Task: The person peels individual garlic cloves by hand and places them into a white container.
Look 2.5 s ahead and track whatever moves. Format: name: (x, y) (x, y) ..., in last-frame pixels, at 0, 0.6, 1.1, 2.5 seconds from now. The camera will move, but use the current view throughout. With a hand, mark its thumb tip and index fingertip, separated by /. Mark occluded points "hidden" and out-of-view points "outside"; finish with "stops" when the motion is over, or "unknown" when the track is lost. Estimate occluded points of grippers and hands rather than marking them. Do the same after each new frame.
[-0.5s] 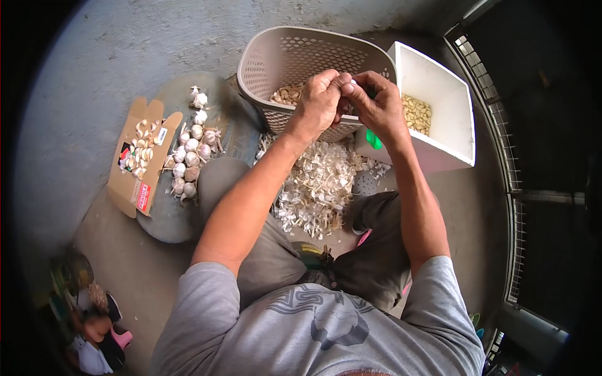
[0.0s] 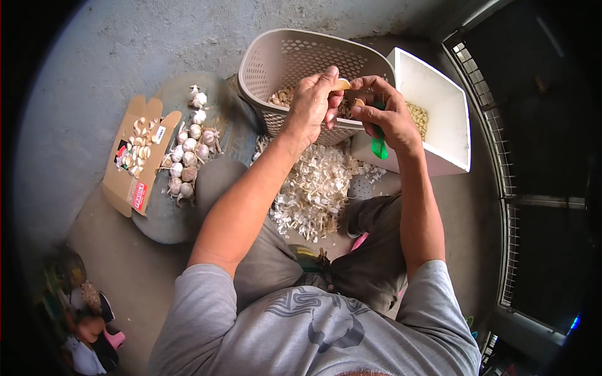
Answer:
green-handled knife: (378, 139) (389, 142) (359, 103) (399, 118)
garlic clove: (341, 85) (331, 81) hidden (372, 125)
left hand: (334, 67)/(344, 88) (345, 83)/(337, 76) (364, 107)/(354, 79) (374, 125)/(372, 118)
right hand: (353, 107)/(354, 86) (357, 97)/(365, 75) (363, 86)/(354, 77) (400, 102)/(402, 98)

